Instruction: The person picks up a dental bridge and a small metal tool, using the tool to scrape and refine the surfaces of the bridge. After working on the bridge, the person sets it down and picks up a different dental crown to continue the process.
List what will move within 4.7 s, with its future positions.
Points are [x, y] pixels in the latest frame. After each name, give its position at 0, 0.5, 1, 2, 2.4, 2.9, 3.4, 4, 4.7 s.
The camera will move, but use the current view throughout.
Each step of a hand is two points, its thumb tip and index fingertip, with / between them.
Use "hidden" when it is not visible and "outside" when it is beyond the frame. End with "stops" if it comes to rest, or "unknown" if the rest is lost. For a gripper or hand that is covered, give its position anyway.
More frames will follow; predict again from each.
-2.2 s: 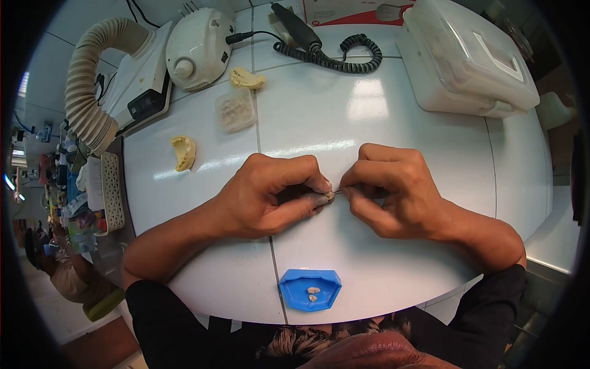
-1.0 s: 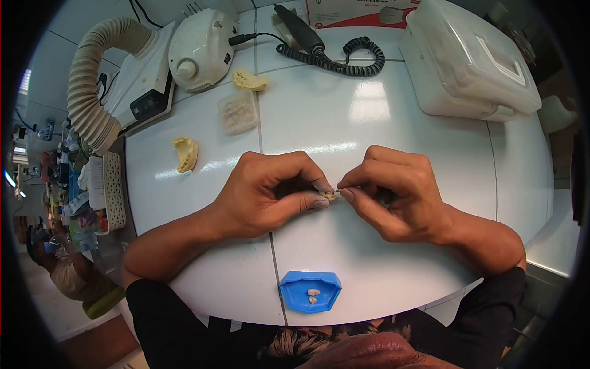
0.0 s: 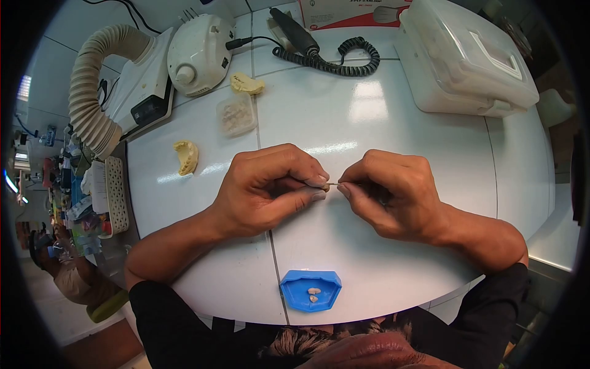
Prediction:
small ivory dental bridge: [324, 187] [325, 187] [325, 194] [325, 197] [323, 198] [321, 196] [319, 198] [323, 198] [325, 201]
thin metal tool: [335, 184] [335, 191] [332, 192] [336, 196] [334, 198] [342, 196] [336, 199] stops
left hand: [310, 196]/[319, 187] [313, 197]/[330, 178] [318, 201]/[325, 182] [317, 206]/[323, 188] [317, 206]/[319, 189] [312, 205]/[309, 197] [310, 202]/[307, 193] [317, 205]/[317, 192] [320, 208]/[319, 193]
right hand: [349, 191]/[352, 186] [350, 197]/[350, 190] [347, 200]/[350, 196] [350, 203]/[359, 199] [350, 204]/[358, 200] [362, 198]/[363, 198] [356, 202]/[357, 200] stops

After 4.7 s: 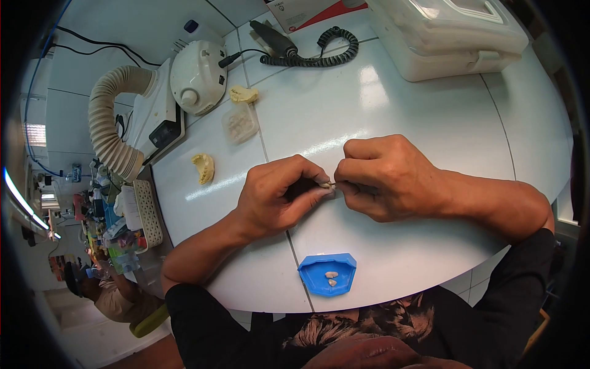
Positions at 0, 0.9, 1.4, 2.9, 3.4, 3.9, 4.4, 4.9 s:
left hand: [324, 193]/[320, 179] [320, 191]/[316, 180] [321, 190]/[318, 179] [322, 194]/[311, 190] [318, 186]/[315, 176] [321, 190]/[310, 185] [322, 193]/[316, 180] [320, 191]/[315, 180]

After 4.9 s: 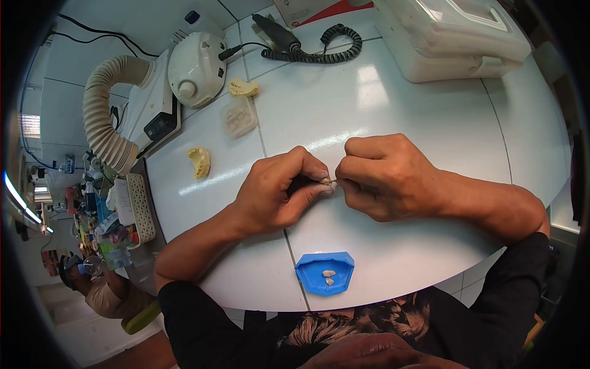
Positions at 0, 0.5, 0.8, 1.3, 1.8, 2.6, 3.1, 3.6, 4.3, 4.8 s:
small ivory dental bridge: [325, 181] [326, 185] [325, 185] [327, 187] [330, 190] [330, 192] [332, 193] [325, 186] [326, 184] [327, 190]
left hand: [320, 189]/[315, 177] [324, 194]/[316, 180] [323, 192]/[310, 184] [320, 196]/[310, 188] [319, 198]/[311, 191] [321, 200]/[313, 192] [322, 201]/[313, 194] [321, 196]/[317, 182] [320, 191]/[314, 182] [317, 197]/[305, 193]

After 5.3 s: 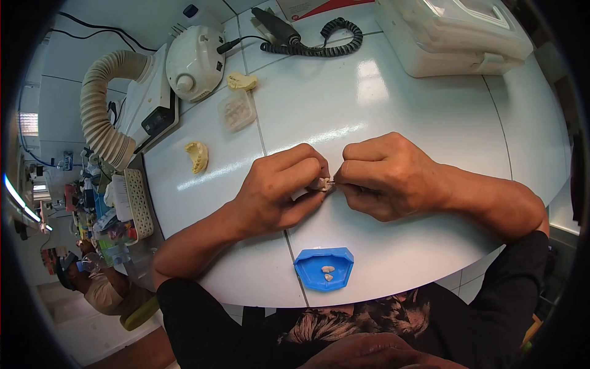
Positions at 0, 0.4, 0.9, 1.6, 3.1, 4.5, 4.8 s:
small ivory dental bridge: [326, 184] [327, 183] [327, 184] [327, 182] [329, 188] [320, 165] [326, 165]
thin metal tool: [333, 183] [333, 178] [334, 178] [333, 178] [335, 185] [332, 157] [337, 160]
left hand: [316, 192]/[307, 186] [319, 192]/[316, 181] [318, 193]/[310, 183] [318, 193]/[312, 181] [319, 196]/[307, 188] [312, 176]/[311, 167] [309, 178]/[313, 170]
right hand: [348, 186]/[352, 182] [348, 179]/[354, 175] [352, 178]/[359, 175] [348, 177]/[348, 175] [355, 186]/[361, 186] [346, 161]/[346, 156] [350, 161]/[351, 158]

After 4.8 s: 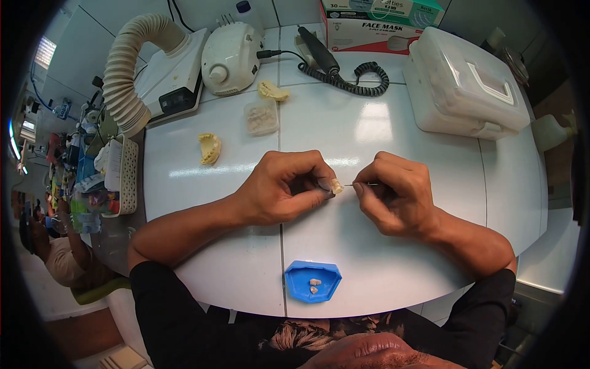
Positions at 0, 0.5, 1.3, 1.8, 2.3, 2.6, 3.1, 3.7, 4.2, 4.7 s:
small ivory dental bridge: [336, 187] [350, 198] [371, 214] [350, 169] [351, 172] stops
thin metal tool: [349, 185] [349, 173] [367, 134] [374, 131] [371, 154] [365, 163] [360, 168] stops
left hand: [319, 195]/[325, 189] [327, 189]/[327, 183] [366, 216]/[375, 204] [341, 175]/[344, 167] [342, 179]/[344, 167] stops
right hand: [360, 189]/[362, 186] [360, 177]/[364, 176] [378, 139]/[366, 138] [387, 146]/[369, 135] [378, 158]/[368, 149] [374, 163]/[363, 154] [367, 163]/[367, 160] [368, 164]/[368, 162] [367, 166]/[367, 164] [370, 170]/[367, 164]

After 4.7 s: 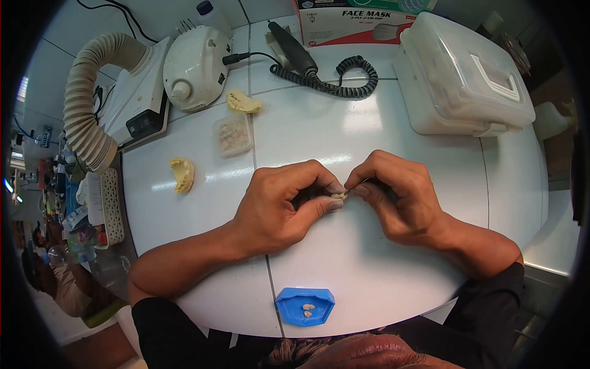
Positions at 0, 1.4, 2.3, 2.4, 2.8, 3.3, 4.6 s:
small ivory dental bridge: [339, 196] [335, 181] [335, 185] [335, 184] [335, 185] [335, 186] [336, 190]
left hand: [330, 204]/[332, 191] [331, 196]/[333, 170] [328, 198]/[331, 177] [327, 197]/[329, 177] [328, 197]/[331, 176] [326, 197]/[332, 177] [328, 200]/[333, 184]

